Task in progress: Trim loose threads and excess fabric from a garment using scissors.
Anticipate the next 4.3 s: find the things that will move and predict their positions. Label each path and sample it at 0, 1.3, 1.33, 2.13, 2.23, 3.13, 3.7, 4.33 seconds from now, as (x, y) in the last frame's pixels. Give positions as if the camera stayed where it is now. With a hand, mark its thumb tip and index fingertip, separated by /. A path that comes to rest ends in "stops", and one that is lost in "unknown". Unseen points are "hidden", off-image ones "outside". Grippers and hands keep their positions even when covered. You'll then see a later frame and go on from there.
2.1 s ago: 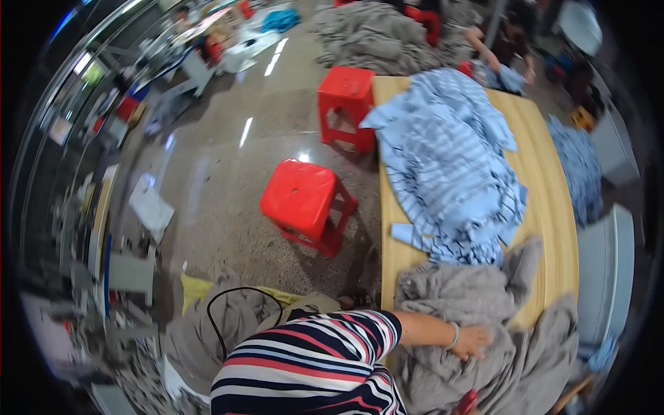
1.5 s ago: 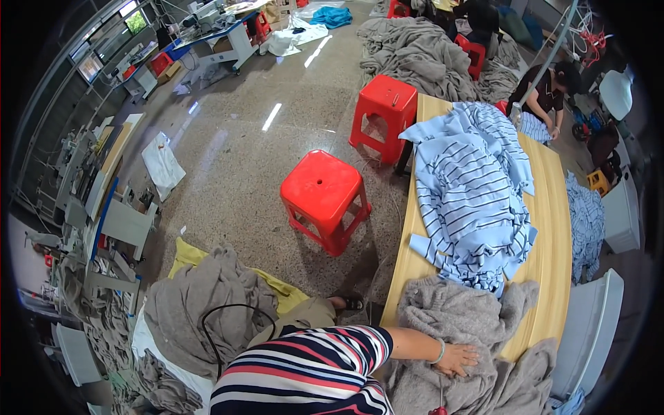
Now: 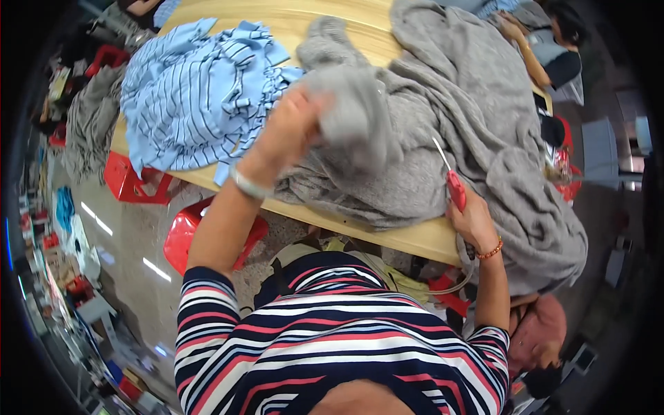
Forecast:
red air blow gun: (455, 189) (433, 208) (432, 208) (462, 184) (456, 195) (458, 160) (459, 198) (456, 227)
gray knit sweater: (353, 119) (356, 86) (357, 84) (368, 151) (365, 152) (376, 160) (383, 164) (394, 180)
left hand: (333, 97)/(342, 92) (285, 89)/(288, 84) (290, 86)/(292, 81) (396, 59)/(388, 52) (389, 77)/(384, 72) (407, 98)/(414, 65) (342, 170)/(340, 154) (431, 137)/(446, 117)
right hand: (452, 201)/(453, 184) (434, 218)/(433, 200) (434, 218)/(433, 199) (450, 186)/(453, 169) (443, 197)/(444, 179) (445, 159)/(442, 149) (449, 198)/(447, 185) (449, 232)/(452, 213)

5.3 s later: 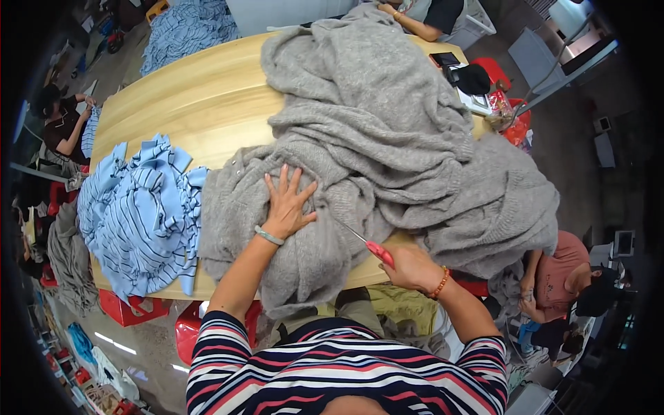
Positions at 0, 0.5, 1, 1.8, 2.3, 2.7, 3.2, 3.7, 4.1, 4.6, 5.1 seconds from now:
red air blow gun: (379, 252) (383, 249) (362, 263) hidden hidden (570, 201) (419, 231) (376, 246) (358, 245) (341, 255) (367, 249)
gray knit sweater: (306, 233) (303, 233) (298, 236) (478, 292) (511, 206) (502, 212) stops
gray knit sweater: (279, 219) (279, 219) (279, 219) (279, 219) (279, 219) (279, 219) (297, 211) (270, 228) (261, 227) (264, 222) (270, 224)
left hand: (316, 214)/(315, 184) (319, 210)/(317, 183) (298, 213)/(292, 183) (447, 393)/(459, 385) (486, 241)/(504, 206) (428, 242)/(440, 210) (263, 210)/(267, 206) (234, 280)/(234, 272) (284, 243)/(275, 223) (256, 248)/(262, 238) (308, 283)/(316, 274)
right hand: (382, 263)/(381, 251) (386, 257)/(387, 251) (366, 273)/(361, 261) (485, 251)/(505, 231) (543, 182)/(540, 178) (562, 204)/(567, 196) (419, 242)/(420, 218) (379, 256)/(376, 233) (362, 254)/(357, 233) (347, 262)/(338, 241) (366, 260)/(364, 237)

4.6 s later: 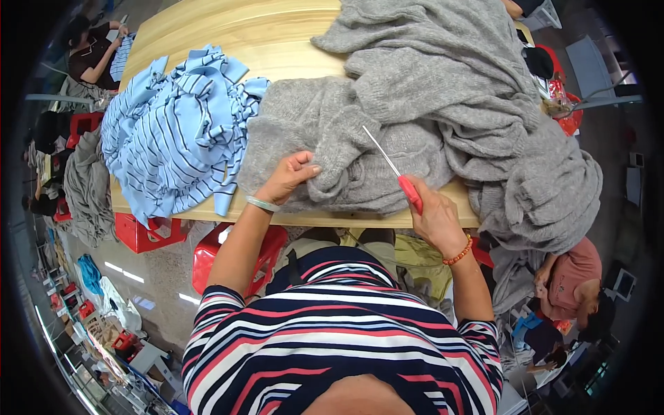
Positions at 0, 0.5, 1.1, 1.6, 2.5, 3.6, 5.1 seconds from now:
red air blow gun: (410, 192) (436, 191) (446, 225) (454, 216) (408, 120) (571, 93) (370, 113)
gray knit sweater: (327, 145) (333, 149) (344, 152) (325, 150) (330, 130) (390, 121) (367, 114)
left hand: (318, 170)/(325, 161) (367, 217)/(377, 208) (357, 196)/(377, 162) (269, 179)/(247, 170) (288, 138)/(279, 120) (292, 143)/(299, 140) (363, 125)/(353, 104)
right hand: (415, 201)/(411, 177) (433, 202)/(435, 178) (445, 234)/(449, 213) (447, 220)/(449, 204) (391, 143)/(403, 154) (550, 91)/(547, 98) (379, 122)/(389, 120)

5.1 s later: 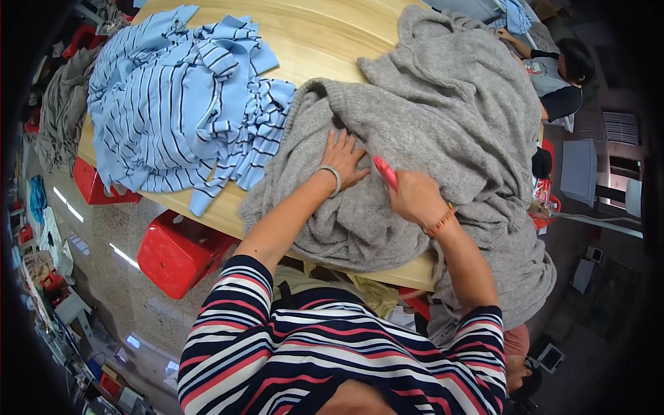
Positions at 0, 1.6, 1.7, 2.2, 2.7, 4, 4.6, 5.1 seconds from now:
red air blow gun: (385, 172) (406, 205) (400, 211) (402, 202) (377, 225) (442, 239) (429, 258) (417, 237)
gray knit sweater: (373, 161) (365, 172) (364, 174) (361, 178) (363, 185) (378, 203) (372, 196) (368, 197)
left hand: (366, 171)/(364, 145) (347, 110)/(346, 114) (347, 111)/(347, 119) (346, 126)/(345, 138) (306, 77)/(318, 77) (355, 174)/(339, 144) (378, 214)/(383, 187) (375, 216)/(381, 188)
right hand: (391, 186)/(400, 186) (408, 220)/(411, 212) (407, 223)/(411, 216) (405, 218)/(409, 209) (381, 241)/(379, 232) (430, 259)/(435, 254) (428, 268)/(431, 259) (418, 252)/(425, 247)

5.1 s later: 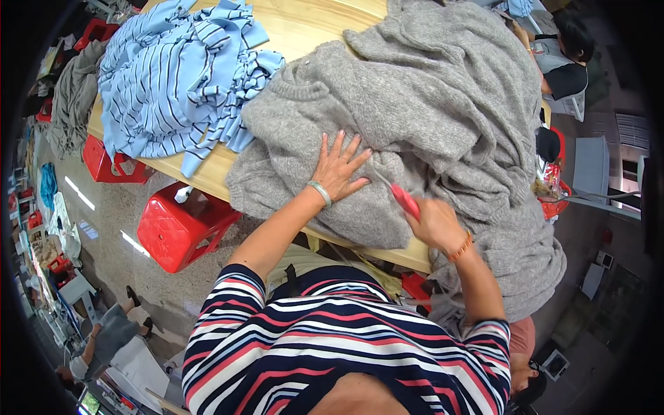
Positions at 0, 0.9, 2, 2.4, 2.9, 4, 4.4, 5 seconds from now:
red air blow gun: (405, 200) (369, 137) (549, 305) (533, 322) (449, 259) (370, 217) (464, 117) (373, 154)
gray knit sweater: (348, 150) (354, 137) (547, 285) (545, 272) (510, 267) stops
gray knit sweater: hidden hidden (446, 227) (446, 227) (349, 199) (295, 186) (320, 181) (282, 167)
left hand: (365, 181)/(370, 152) (297, 105)/(291, 101) (513, 298)/(537, 280) (492, 267)/(509, 257) (334, 185)/(347, 169) (259, 211)/(269, 205) (229, 145)/(239, 139) (230, 158)/(234, 156)
right hand: (405, 215)/(414, 213) (380, 152)/(380, 147) (543, 298)/(538, 298) (527, 311)/(533, 306) (441, 266)/(450, 245) (375, 232)/(377, 214) (449, 137)/(456, 121) (369, 173)/(377, 155)

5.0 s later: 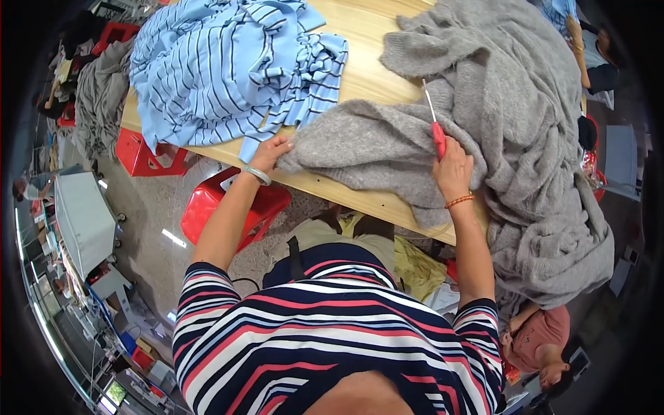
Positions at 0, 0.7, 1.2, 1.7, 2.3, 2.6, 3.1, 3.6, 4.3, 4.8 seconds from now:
red air blow gun: (439, 139) (496, 97) (442, 61) (457, 81) (362, 171) (411, 139) (413, 160) (359, 176) (416, 183) (418, 159)
gray knit sweater: (379, 150) (373, 154) (372, 142) (377, 145) (357, 146) (368, 169) (358, 162) (360, 144) (389, 152) (389, 141)
left hand: (291, 144)/(294, 142) (277, 165)/(281, 160) (291, 154)/(288, 143) (388, 155)/(387, 129) (394, 161)/(396, 135) (407, 159)/(406, 133) (387, 156)/(381, 126) (340, 166)/(335, 138) (378, 137)/(375, 111) (386, 141)/(386, 121)
right hand: (435, 157)/(443, 140) (487, 113)/(484, 97) (454, 75)/(455, 71) (450, 95)/(457, 81) (378, 174)/(376, 161) (416, 155)/(422, 145) (418, 178)/(402, 154) (373, 188)/(377, 182) (425, 195)/(428, 185) (422, 172)/(430, 168)

